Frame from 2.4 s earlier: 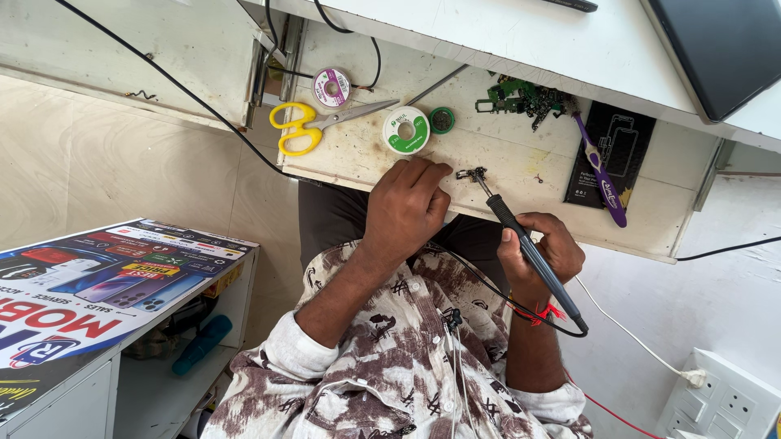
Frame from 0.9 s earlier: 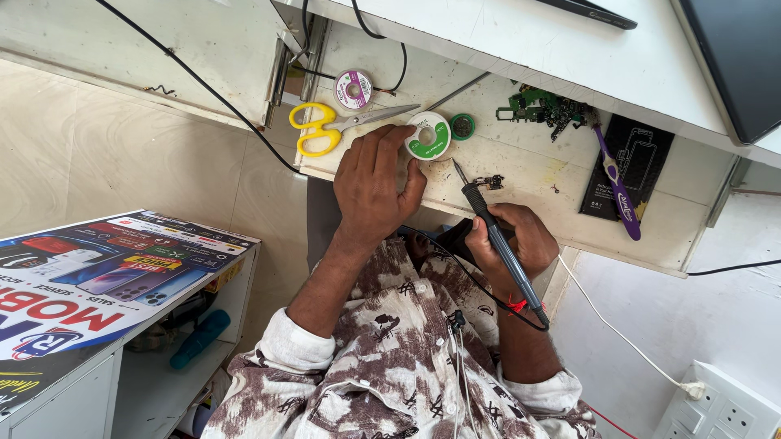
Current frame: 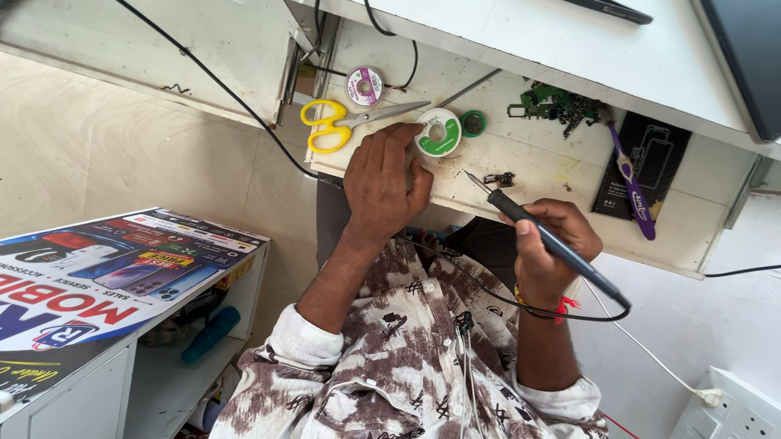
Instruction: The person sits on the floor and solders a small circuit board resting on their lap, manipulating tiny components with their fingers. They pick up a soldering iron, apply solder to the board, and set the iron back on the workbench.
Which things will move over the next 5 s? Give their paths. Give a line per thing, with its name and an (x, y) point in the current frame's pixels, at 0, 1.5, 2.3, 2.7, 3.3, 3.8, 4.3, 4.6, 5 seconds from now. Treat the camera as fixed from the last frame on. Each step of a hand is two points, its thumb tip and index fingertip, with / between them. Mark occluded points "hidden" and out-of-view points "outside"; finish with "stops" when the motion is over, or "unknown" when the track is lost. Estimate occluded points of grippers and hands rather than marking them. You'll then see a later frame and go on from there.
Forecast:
dark grey soldering iron: (547, 239) (556, 260) (550, 259) (552, 258) (549, 259) (547, 259) stops
left hand: (413, 161)/(415, 124) (445, 197)/(451, 196) stops
right hand: (524, 219)/(531, 210) (530, 233)/(550, 226) (524, 232)/(546, 225) (528, 234)/(550, 226) (523, 233)/(548, 228) (522, 233)/(545, 229) (518, 236)/(542, 235) stops

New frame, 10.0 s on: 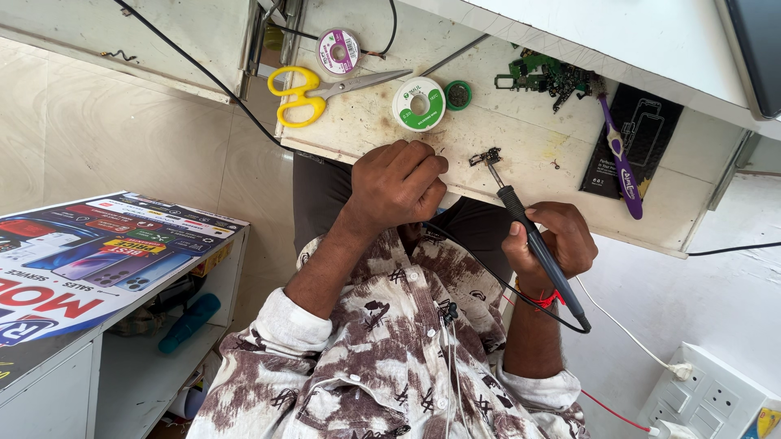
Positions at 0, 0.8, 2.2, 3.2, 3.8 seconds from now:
dark grey soldering iron: (536, 244) (558, 190) (590, 140) (532, 234) (573, 243)
left hand: (431, 170)/(437, 167) (435, 173)/(440, 169) (440, 174)/(441, 170) (398, 252)/(383, 222) (429, 230)/(426, 220)
right hand: (513, 218)/(534, 213) (531, 163)/(549, 140) (533, 119)/(544, 103) (526, 239)/(529, 212) (551, 213)/(570, 201)

